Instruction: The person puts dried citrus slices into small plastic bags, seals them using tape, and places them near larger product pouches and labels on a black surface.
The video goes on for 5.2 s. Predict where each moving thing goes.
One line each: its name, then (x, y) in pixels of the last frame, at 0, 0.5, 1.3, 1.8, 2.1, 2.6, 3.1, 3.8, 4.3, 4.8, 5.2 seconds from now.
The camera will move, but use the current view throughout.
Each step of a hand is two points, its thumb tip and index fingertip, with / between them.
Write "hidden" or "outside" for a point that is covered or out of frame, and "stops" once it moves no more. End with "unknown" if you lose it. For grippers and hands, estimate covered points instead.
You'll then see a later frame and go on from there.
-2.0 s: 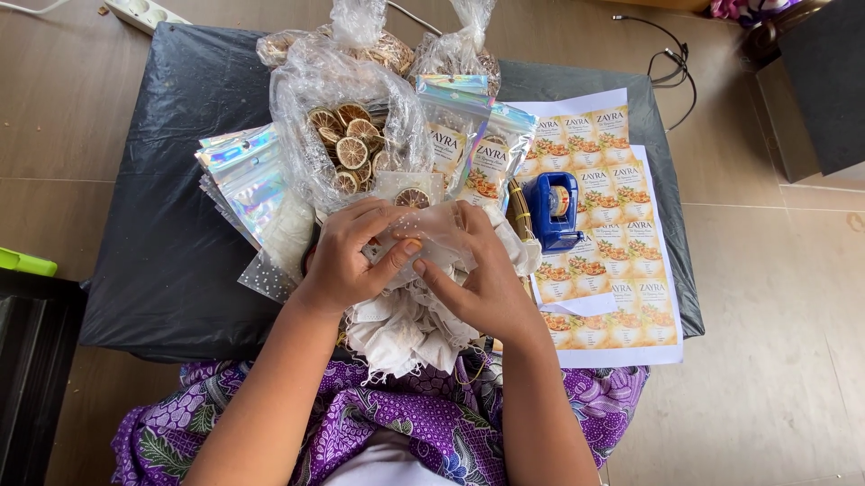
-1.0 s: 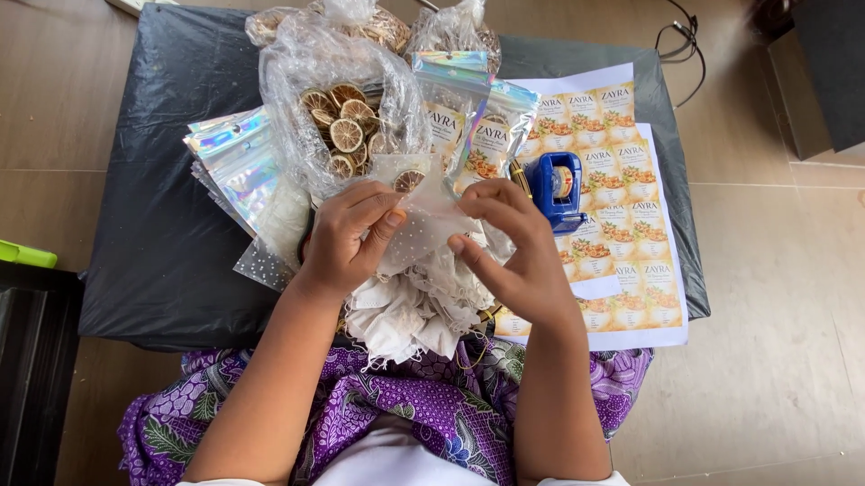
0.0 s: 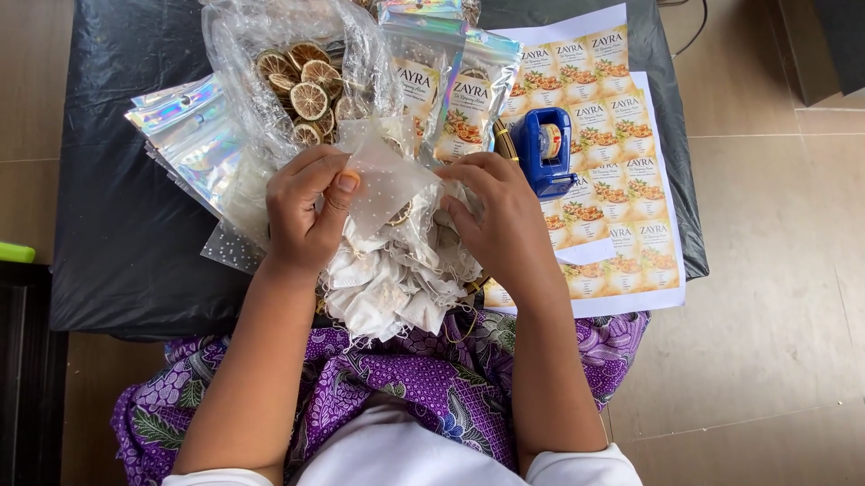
small frosted dotted plastic bag: (385, 182) (388, 183) (387, 185) (388, 183) (390, 184) (394, 191) (391, 191) (393, 197) stops
white drawstring tea bag: hidden hidden hidden hidden (367, 305) (380, 302) (463, 200) (472, 155) (428, 176) (412, 187) (406, 187)
white drawstring tea bag: hidden (444, 232) (487, 191) (487, 200) (486, 206) (486, 206) hidden hidden hidden hidden hidden
left hand: (354, 170)/(365, 183) (356, 173)/(370, 179) (357, 174)/(369, 183) (357, 173)/(373, 176) (361, 176)/(375, 179) (362, 180)/(371, 188) (359, 177)/(372, 179) (368, 183)/(375, 181) (372, 186)/(377, 171) (368, 183)/(376, 172) (373, 192)/(376, 181)
right hand: (447, 201)/(436, 171) (456, 225)/(436, 218) (505, 149)/(505, 141) (422, 237)/(443, 212) (373, 330)/(361, 286) (388, 307)/(376, 291) (442, 215)/(463, 176) (460, 162)/(471, 148) (419, 194)/(434, 173) (438, 186)/(431, 175) (399, 204)/(430, 180)

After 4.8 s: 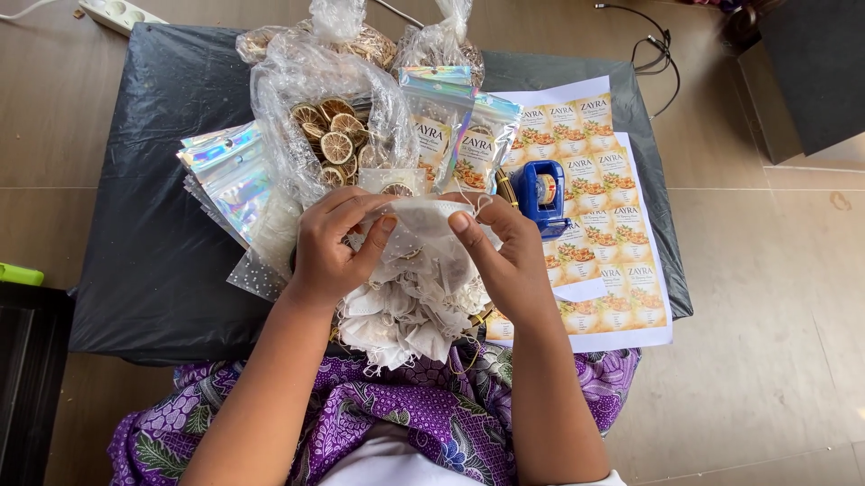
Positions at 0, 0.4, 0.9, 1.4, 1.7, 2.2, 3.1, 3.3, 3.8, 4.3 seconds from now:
white drawstring tea bag: (430, 219) (424, 218) (407, 225) (407, 229) (401, 228) (406, 227) (405, 224) (404, 224) (402, 249) (407, 248)
left hand: (391, 214)/(398, 204) (395, 221)/(398, 212) (400, 234)/(399, 214) (399, 227)/(398, 205) (402, 228)/(399, 204) (401, 224)/(396, 203) (400, 228)/(395, 213) (399, 228)/(398, 210) (404, 242)/(407, 239) (404, 247)/(407, 237)
right hand: (454, 219)/(446, 208) (418, 233)/(447, 213) (417, 223)/(420, 230) (407, 235)/(426, 224) (414, 222)/(415, 214) (404, 237)/(423, 205) (418, 229)/(414, 224) (420, 230)/(418, 218) (407, 156)/(405, 134) (355, 111)/(347, 97)

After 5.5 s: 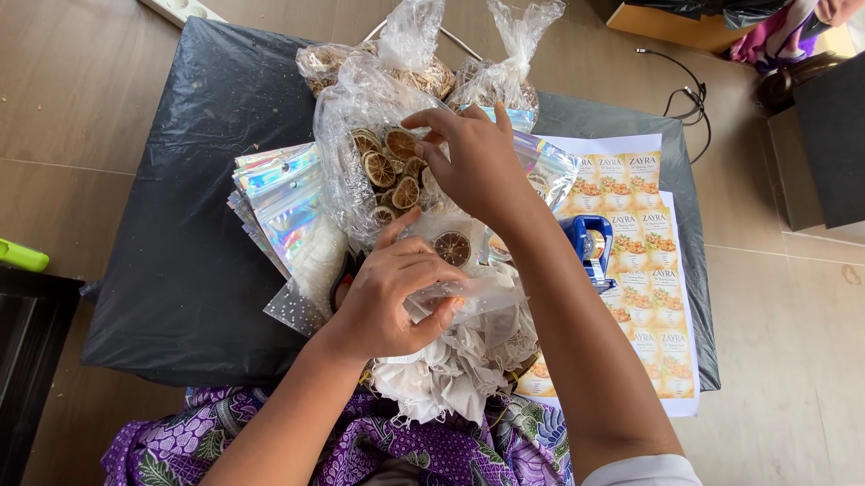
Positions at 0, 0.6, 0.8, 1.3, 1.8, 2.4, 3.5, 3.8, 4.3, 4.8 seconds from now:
small frosted dotted plastic bag: (470, 294) (476, 307) (474, 299) (452, 264) (446, 275) (456, 270) (456, 267) (457, 269) (458, 268) (457, 275)
white drawstring tea bag: (465, 296) (470, 308) (467, 301) (443, 271) (439, 280) (448, 276) (448, 269) (448, 269) (446, 269) (450, 276)
dried citrus slice: (416, 169) (422, 168) (420, 170) (491, 241) (477, 267) (482, 259) (485, 265) (487, 270) (463, 272) (460, 277)
left hand: (456, 298)/(465, 289) (462, 306)/(472, 289) (458, 303)/(468, 289) (445, 275)/(447, 250) (448, 278)/(445, 248) (448, 291)/(446, 228) (445, 279)/(445, 242) (448, 279)/(447, 247) (447, 279)/(446, 249) (452, 298)/(454, 249)
right hand: (424, 149)/(412, 127) (433, 175)/(409, 156) (431, 166)/(431, 152) (503, 237)/(497, 214) (471, 275)/(475, 249) (487, 255)/(494, 237) (474, 272)/(496, 251) (469, 281)/(494, 255) (475, 274)/(481, 264) (477, 279)/(483, 266)

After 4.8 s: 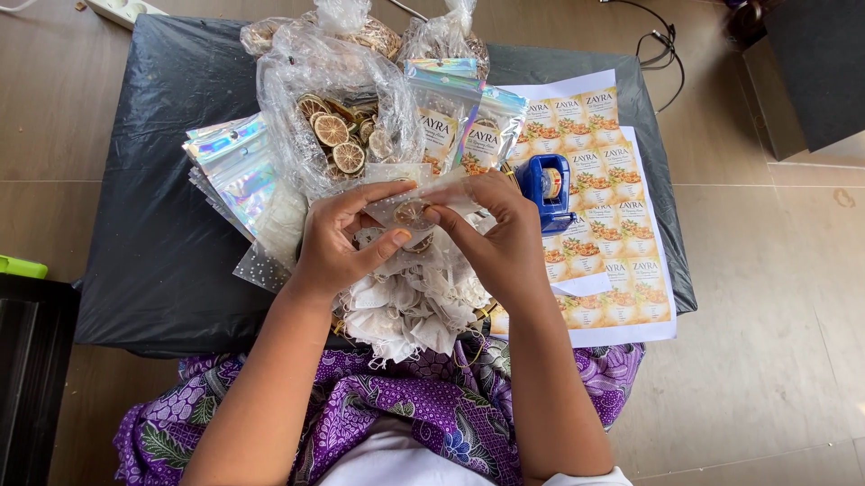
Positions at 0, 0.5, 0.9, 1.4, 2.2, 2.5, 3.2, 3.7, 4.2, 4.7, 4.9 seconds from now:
small frosted dotted plastic bag: (409, 212) (411, 208) (415, 209) (409, 213) (410, 214) (409, 212) (392, 222) (399, 222) (398, 220) (402, 210) (398, 206)
dried citrus slice: (412, 213) (412, 215) (412, 216) (414, 217) hidden hidden hidden hidden (400, 227) (394, 223) (391, 218)
left hand: (410, 236)/(408, 190) (409, 236)/(402, 195) (408, 238)/(407, 197) (411, 245)/(409, 198) (405, 238)/(409, 197) (408, 253)/(413, 208) (409, 241)/(414, 218) (414, 235)/(423, 219) (411, 225)/(414, 208) (397, 224)/(397, 209) (395, 219)/(393, 206)
right hand: (426, 211)/(430, 198) (420, 215)/(445, 201) (416, 218)/(437, 194) (429, 212)/(431, 202) (410, 227)/(428, 210) (410, 221)/(432, 218) (415, 227)/(412, 212) (423, 223)/(419, 212) (422, 219)/(419, 203) (435, 214)/(460, 167) (423, 223)/(440, 202)

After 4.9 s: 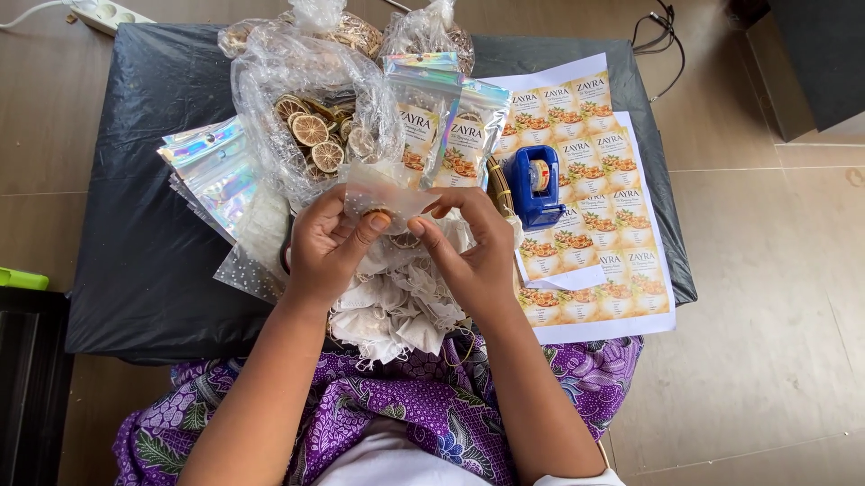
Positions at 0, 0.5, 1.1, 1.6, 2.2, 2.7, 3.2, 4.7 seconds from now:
small frosted dotted plastic bag: (385, 205) (391, 200) (397, 202) (401, 209) (400, 211) (399, 222) (400, 229) (403, 217)
white drawstring tea bag: (384, 215) (392, 216) (397, 219) (401, 225) (400, 223) (399, 224) (400, 231) (404, 220)
dried citrus slice: (378, 217) (390, 219) (396, 224) (401, 227) (400, 223) (400, 224) (404, 231) (405, 221)
left hand: (383, 218)/(380, 205) (368, 204)/(382, 204) (382, 212)/(373, 184) (377, 209)/(354, 173) (379, 204)/(370, 197) (371, 203)/(369, 203) (386, 224)/(367, 185) (406, 247)/(373, 166)
right hand: (410, 222)/(427, 200) (414, 213)/(427, 210) (412, 210)/(435, 176) (423, 209)/(452, 164) (425, 208)/(434, 187) (424, 210)/(433, 201) (429, 206)/(433, 199) (395, 230)/(422, 175)

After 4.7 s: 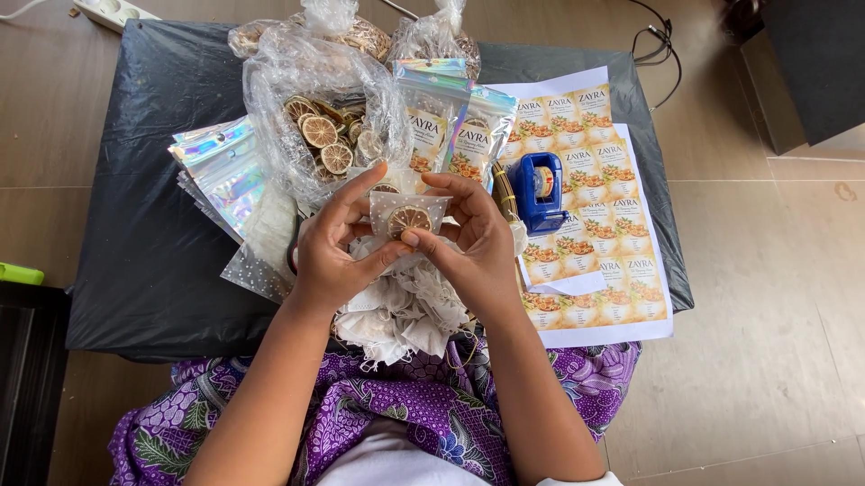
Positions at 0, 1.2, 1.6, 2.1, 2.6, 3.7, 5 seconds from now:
small frosted dotted plastic bag: (408, 219) (407, 225) (401, 220) (397, 216) (383, 201) (388, 221) (407, 227)
white drawstring tea bag: (408, 221) (407, 227) (401, 222) (397, 218) (383, 203) (388, 224) (407, 230)
dried citrus slice: (409, 223) (406, 231) (401, 226) (391, 216) (388, 210) (386, 229) (410, 239)
left hand: (410, 249)/(378, 168) (410, 246)/(375, 169) (406, 246)/(372, 176) (390, 225)/(347, 198) (341, 223)/(371, 179) (379, 232)/(388, 212) (396, 230)/(401, 212)
right hand: (400, 232)/(428, 177) (402, 227)/(411, 203) (398, 241)/(416, 188) (393, 239)/(418, 198) (385, 242)/(404, 177) (397, 227)/(413, 206) (448, 215)/(452, 210)

